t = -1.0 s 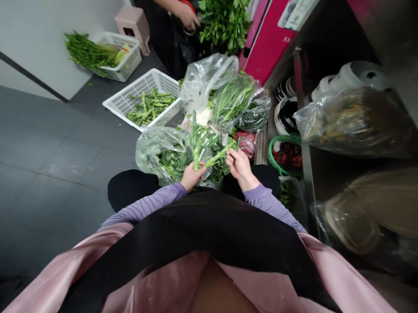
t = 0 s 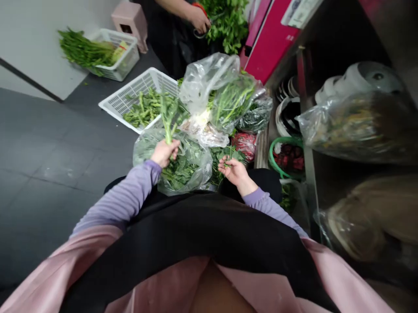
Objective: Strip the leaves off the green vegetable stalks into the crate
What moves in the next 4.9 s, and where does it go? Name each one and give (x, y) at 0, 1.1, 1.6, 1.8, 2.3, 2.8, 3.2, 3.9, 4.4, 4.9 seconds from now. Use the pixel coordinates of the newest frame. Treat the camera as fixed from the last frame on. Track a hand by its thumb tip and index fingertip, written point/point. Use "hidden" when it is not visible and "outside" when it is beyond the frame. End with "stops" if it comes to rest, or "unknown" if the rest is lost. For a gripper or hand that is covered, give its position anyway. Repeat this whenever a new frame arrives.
green vegetable stalk: (168, 122) (227, 145) (213, 139) (216, 146) (205, 148) (217, 151) (218, 146) (216, 150) (214, 157) (217, 154)
left hand: (190, 150)/(184, 151) (228, 164)/(222, 164) (211, 160)/(207, 157) (212, 164)/(209, 161) (207, 150)/(208, 158) (215, 161)/(211, 168) (213, 164)/(208, 169) (205, 164)/(203, 157) (216, 165)/(214, 170) (211, 167)/(210, 179)
right hand: (225, 163)/(226, 158) (232, 147)/(230, 155) (220, 152)/(227, 157) (221, 142)/(224, 149) (223, 152)/(226, 158) (217, 155)/(220, 163) (225, 147)/(225, 154) (227, 147)/(231, 153) (210, 166)/(213, 167) (227, 146)/(229, 148)

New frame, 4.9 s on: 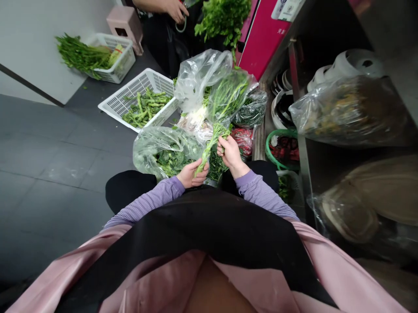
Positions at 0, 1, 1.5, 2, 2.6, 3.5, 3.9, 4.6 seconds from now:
green vegetable stalk: (210, 146) (146, 111) hidden hidden hidden hidden hidden hidden
green vegetable stalk: hidden hidden hidden (172, 146) (198, 139) (215, 142) (212, 140) (202, 140)
green vegetable stalk: hidden hidden hidden hidden (189, 162) (196, 142) (191, 144) (190, 155)
left hand: (204, 159)/(205, 170) (157, 119)/(155, 126) (178, 174)/(177, 172) (179, 156)/(176, 154) (202, 150)/(198, 143) (206, 158)/(203, 154) (205, 155)/(202, 156) (197, 147)/(205, 153)
right hand: (218, 137)/(221, 140) (276, 162)/(277, 159) unknown

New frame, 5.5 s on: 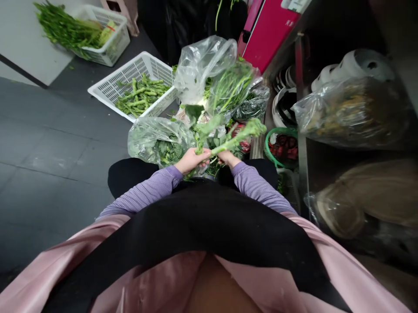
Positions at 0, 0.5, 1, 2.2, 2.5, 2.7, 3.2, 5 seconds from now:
green vegetable stalk: (234, 141) (213, 134) (207, 133) (207, 132) (219, 134) (224, 138) (221, 138) (218, 139)
green vegetable stalk: (199, 143) (192, 150) (190, 147) (197, 146) (203, 145) (208, 140) (204, 138) (205, 165)
left hand: (213, 154)/(212, 155) (204, 148)/(207, 153) (200, 145)/(206, 150) (211, 155)/(209, 152) (215, 157)/(211, 155) (215, 157)/(211, 154) (213, 156)/(209, 154) (221, 155)/(218, 156)
right hand: (210, 151)/(214, 155) (215, 132)/(219, 138) (218, 145)/(219, 144) (208, 149)/(213, 151) unknown

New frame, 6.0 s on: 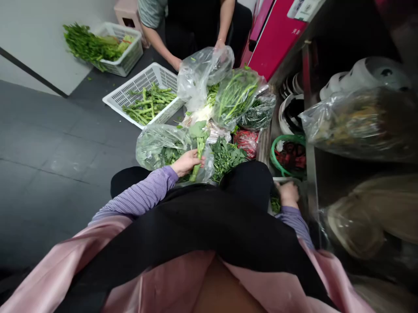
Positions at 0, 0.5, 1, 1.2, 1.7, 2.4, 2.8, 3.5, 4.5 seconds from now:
green vegetable stalk: (199, 153) (213, 157) (215, 163) (214, 164) (207, 159) (214, 166) (215, 156) (218, 166) (146, 97)
left hand: (203, 162)/(204, 154) (218, 167)/(214, 165) (214, 165)/(218, 167) (214, 164)/(218, 172) (210, 158)/(209, 168) (213, 168)/(210, 180) (211, 167)/(206, 169) (215, 175)/(211, 173) (158, 104)/(154, 104)

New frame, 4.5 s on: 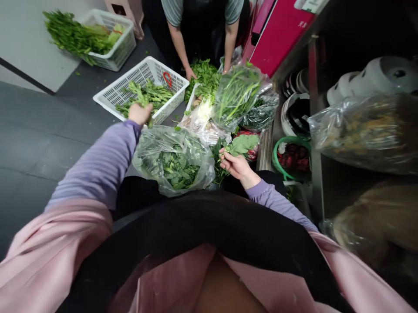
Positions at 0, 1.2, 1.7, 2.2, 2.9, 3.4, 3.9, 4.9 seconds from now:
green vegetable stalk: hidden hidden hidden (184, 158) (220, 156) (209, 148) (220, 156) (212, 166)

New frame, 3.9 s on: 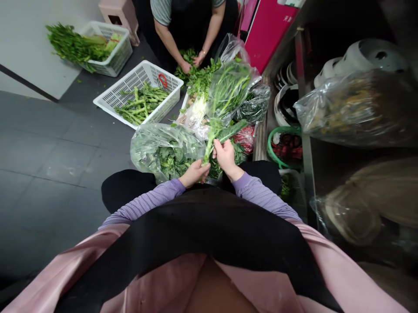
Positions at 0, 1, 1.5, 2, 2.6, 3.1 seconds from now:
green vegetable stalk: (210, 143) (203, 152) (210, 147) (212, 144) (215, 149) (213, 151)
left hand: (213, 163)/(209, 167) (209, 162)/(206, 171) (202, 165)/(202, 159) (202, 164)/(202, 159) (211, 175)/(209, 173) (202, 178)/(205, 180)
right hand: (212, 141)/(214, 147) (213, 150)/(213, 154) (212, 137)/(216, 142) (218, 136)/(221, 139) (222, 137)/(226, 140) (222, 138)/(227, 144)

